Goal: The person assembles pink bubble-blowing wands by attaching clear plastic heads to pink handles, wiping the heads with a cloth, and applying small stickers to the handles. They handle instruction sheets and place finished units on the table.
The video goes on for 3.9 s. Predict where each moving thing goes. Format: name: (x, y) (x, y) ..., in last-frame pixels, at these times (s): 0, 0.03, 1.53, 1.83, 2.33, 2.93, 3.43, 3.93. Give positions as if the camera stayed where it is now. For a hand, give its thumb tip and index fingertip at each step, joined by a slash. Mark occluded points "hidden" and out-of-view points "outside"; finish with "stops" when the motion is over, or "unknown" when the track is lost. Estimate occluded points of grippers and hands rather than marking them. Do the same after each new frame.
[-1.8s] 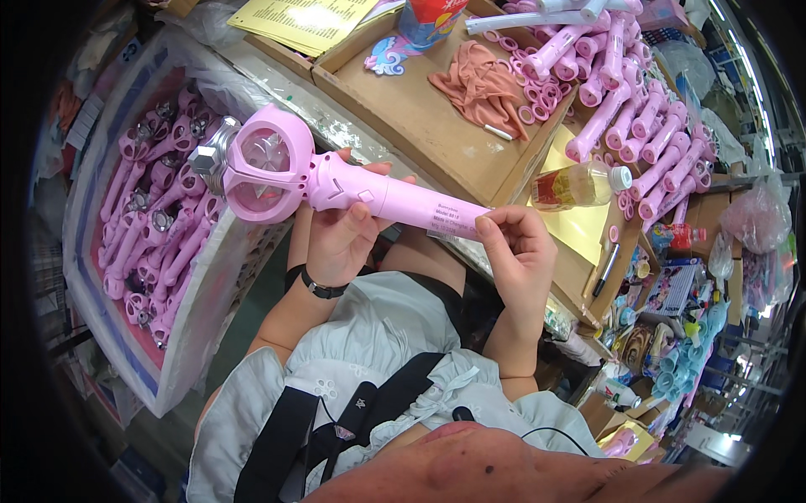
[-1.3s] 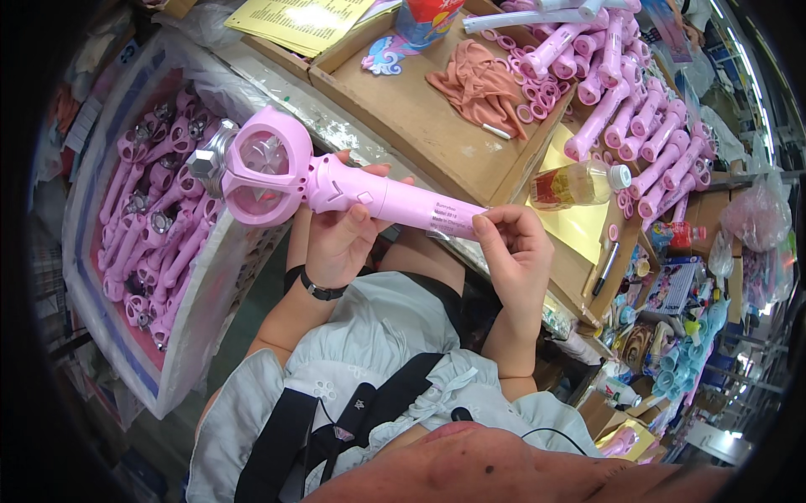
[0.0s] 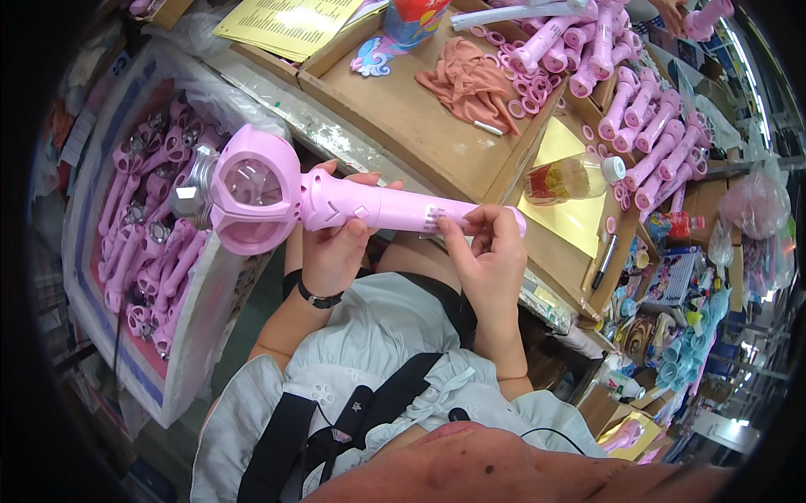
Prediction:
pink bubble wand: (350, 205) (351, 206) (403, 115) (364, 129) (331, 187) (334, 195) (337, 201) (338, 202)
clear printed sticker: (436, 219) (436, 220) (408, 185) (405, 206) (415, 198) (422, 203) (433, 204) (433, 201)
left hand: (357, 222)/(337, 160) (356, 224)/(336, 160) (368, 160)/(364, 120) (334, 140)/(373, 98) (320, 215)/(306, 136) (329, 228)/(316, 144) (358, 233)/(325, 153) (362, 234)/(320, 155)
right hand: (447, 223)/(471, 217) (448, 224)/(475, 217) (393, 258)/(418, 222) (421, 267)/(434, 222) (453, 214)/(470, 184) (455, 207)/(465, 206) (463, 207)/(467, 206) (465, 211)/(469, 206)

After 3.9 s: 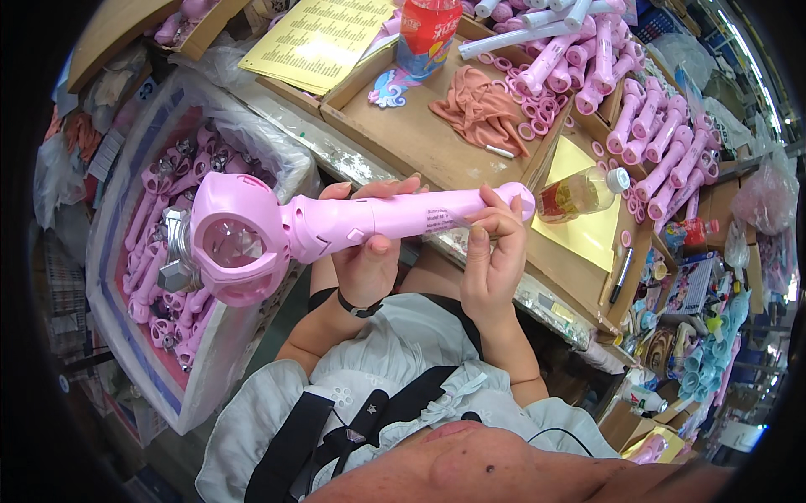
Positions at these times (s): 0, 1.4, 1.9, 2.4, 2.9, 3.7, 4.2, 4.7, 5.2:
pink bubble wand: (359, 221) (347, 217) (345, 217) (346, 217) (346, 218) (344, 221) (346, 149) (406, 114) (432, 111)
clear printed sticker: (445, 220) (431, 219) (430, 218) (430, 219) (429, 218) (425, 221) (409, 222) (417, 198) (430, 192)
left hand: (379, 248)/(342, 180) (347, 229)/(333, 180) stops
right hand: (475, 228)/(478, 223) (463, 220)/(474, 216) (461, 218)/(472, 214) (460, 218)/(473, 213) (458, 217)/(470, 213) (435, 219)/(464, 213) (440, 274)/(452, 232) (402, 263)/(427, 233) (410, 262)/(436, 232)

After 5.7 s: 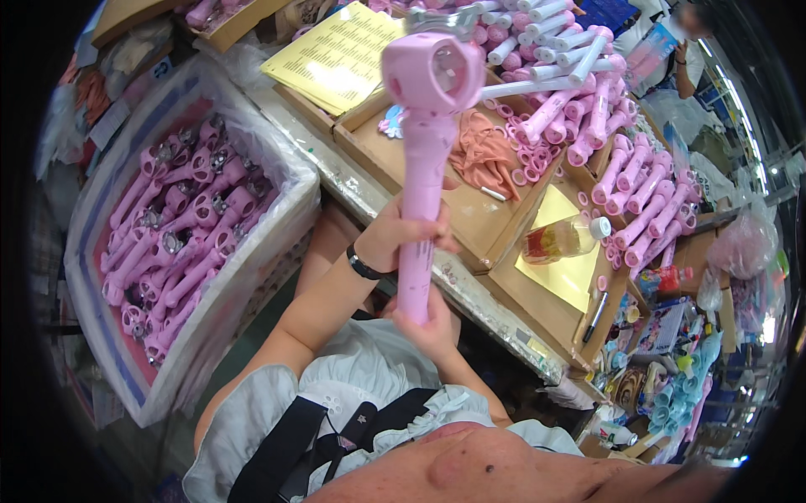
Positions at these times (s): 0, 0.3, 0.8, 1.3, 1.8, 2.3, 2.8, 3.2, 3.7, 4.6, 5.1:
pink bubble wand: (424, 170) (481, 180) (651, 153) (672, 208) stops
clear printed sticker: (423, 255) (477, 259) hidden hidden hidden hidden hidden hidden hidden hidden hidden
tea bottle with white cap: (563, 239) (563, 239) (563, 239) (563, 239) (563, 239) (561, 217) (556, 215) (550, 212) stops
blank yellow backing sheet: (559, 268) (559, 268) (559, 268) (559, 268) (569, 256) (621, 300) outside outside outside (613, 502) outside
left hand: (437, 237)/(453, 181) (480, 286)/(492, 225) (413, 300)/(420, 284) (377, 304)/(376, 282) (470, 295)/(489, 279) (560, 238)/(568, 187) (559, 234)/(562, 183) (551, 227)/(556, 178) stops
right hand: (393, 313)/(403, 288) (432, 322)/(441, 295) (643, 175)/(632, 179) (601, 140)/(601, 156) (575, 287)/(587, 275) (599, 328)/(601, 317) outside outside outside (587, 499)/(590, 497) (592, 471)/(589, 476)

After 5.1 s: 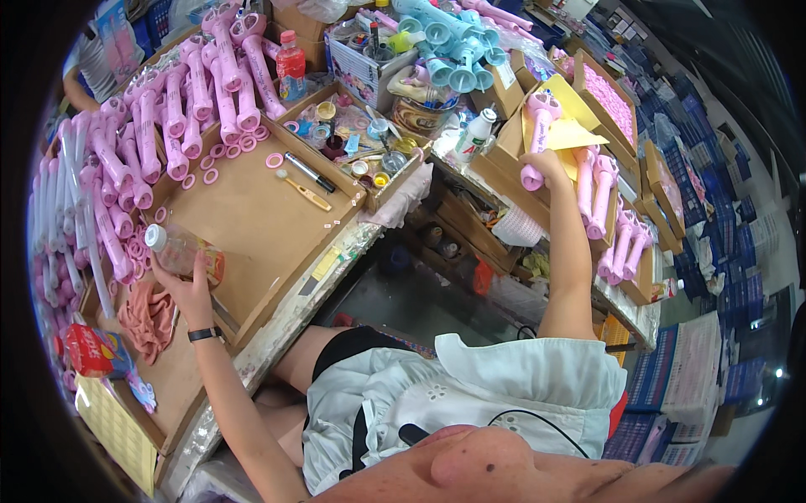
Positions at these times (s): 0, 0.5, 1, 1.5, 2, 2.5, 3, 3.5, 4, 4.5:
tea bottle with white cap: (184, 254) (187, 248) (189, 247) (182, 235) (188, 258) stops
pink bubble wand: (539, 136) (565, 156) (553, 149) stops
pink bubble wand: (586, 182) (588, 186) (589, 189) (589, 158) hidden hidden hidden hidden hidden hidden
yellow sheet of printed stickers: (116, 430) (116, 430) (116, 430) (116, 430) (116, 435) (114, 418) hidden (172, 451) (201, 434) (191, 445)
left hand: (197, 253)/(153, 247) (203, 251)/(158, 241) (204, 249)/(160, 238) (214, 248)/(166, 233) (111, 416)/(101, 430) unknown
right hand: (523, 157)/(530, 158) (556, 180)/(565, 172) (589, 173)/(602, 174) (585, 162)/(600, 155) (501, 86)/(518, 74) (400, 139)/(396, 129) (248, 355)/(239, 355) (211, 403)/(170, 370) (228, 378)/(200, 361) (242, 406)/(209, 391)

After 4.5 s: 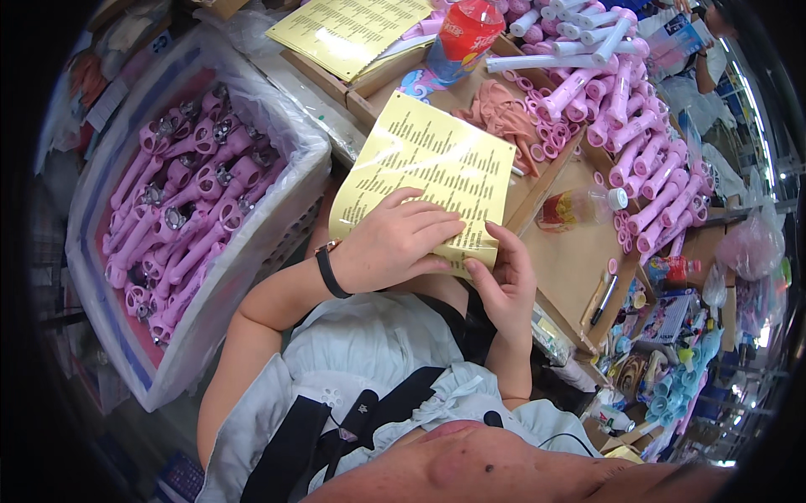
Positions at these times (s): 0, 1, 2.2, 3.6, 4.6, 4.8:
tea bottle with white cap: (578, 209) (578, 209) (611, 174) (631, 241) stops
yellow sheet of printed stickers: (426, 182) (425, 257) (561, 247) stops
pink bubble wand: hidden hidden hidden hidden (110, 262) (87, 221)
left hand: (444, 264)/(459, 225) (368, 176)/(372, 189) (603, 203)/(607, 148) (420, 268)/(436, 243) (120, 234)/(116, 235) (119, 238)/(101, 235)
right hand: (467, 263)/(484, 226) (519, 252)/(515, 242) (608, 234)/(610, 234) (630, 234)/(643, 237) (564, 200)/(567, 193) (497, 142)/(503, 136)

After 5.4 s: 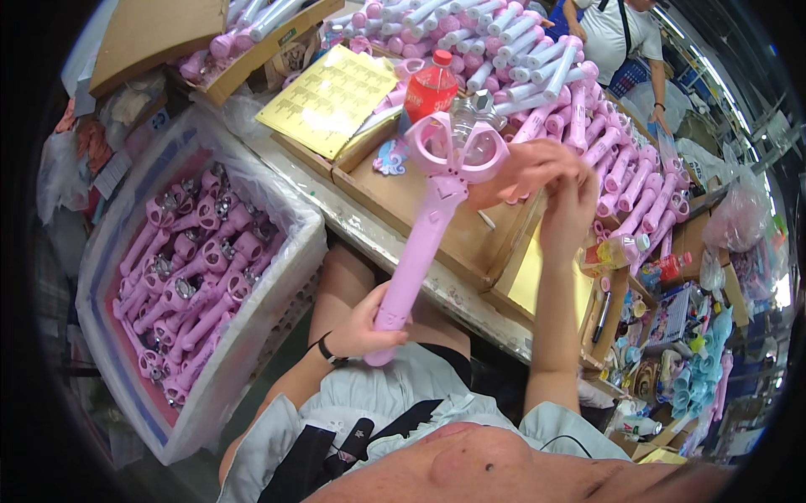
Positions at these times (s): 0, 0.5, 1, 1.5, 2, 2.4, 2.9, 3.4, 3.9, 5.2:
pink bubble wand: (428, 233) (462, 263) (452, 255) (408, 284) (363, 251) (366, 237) (332, 241) (330, 251) (316, 250) (407, 284)
salmon-orange cloth: (526, 171) (424, 201) (417, 270) (408, 284) (408, 353) (393, 339) (400, 339) (405, 351) (458, 318) (430, 277)
left hand: (403, 342)/(405, 287) (423, 366)/(436, 325) (409, 352)/(428, 336) (389, 260)/(361, 203) (290, 214)/(335, 187) (331, 228)/(377, 223) (277, 209)/(333, 207) (266, 215)/(322, 181) (267, 193)/(295, 192) (412, 305)/(393, 259)
right hand: (556, 171)/(551, 161) (508, 229)/(491, 218) (430, 282)/(422, 260) (394, 310)/(387, 282) (407, 373)/(394, 343) (386, 351)/(390, 314) (397, 365)/(392, 320) (426, 346)/(399, 323) (480, 319)/(466, 303) (422, 264)/(458, 250)

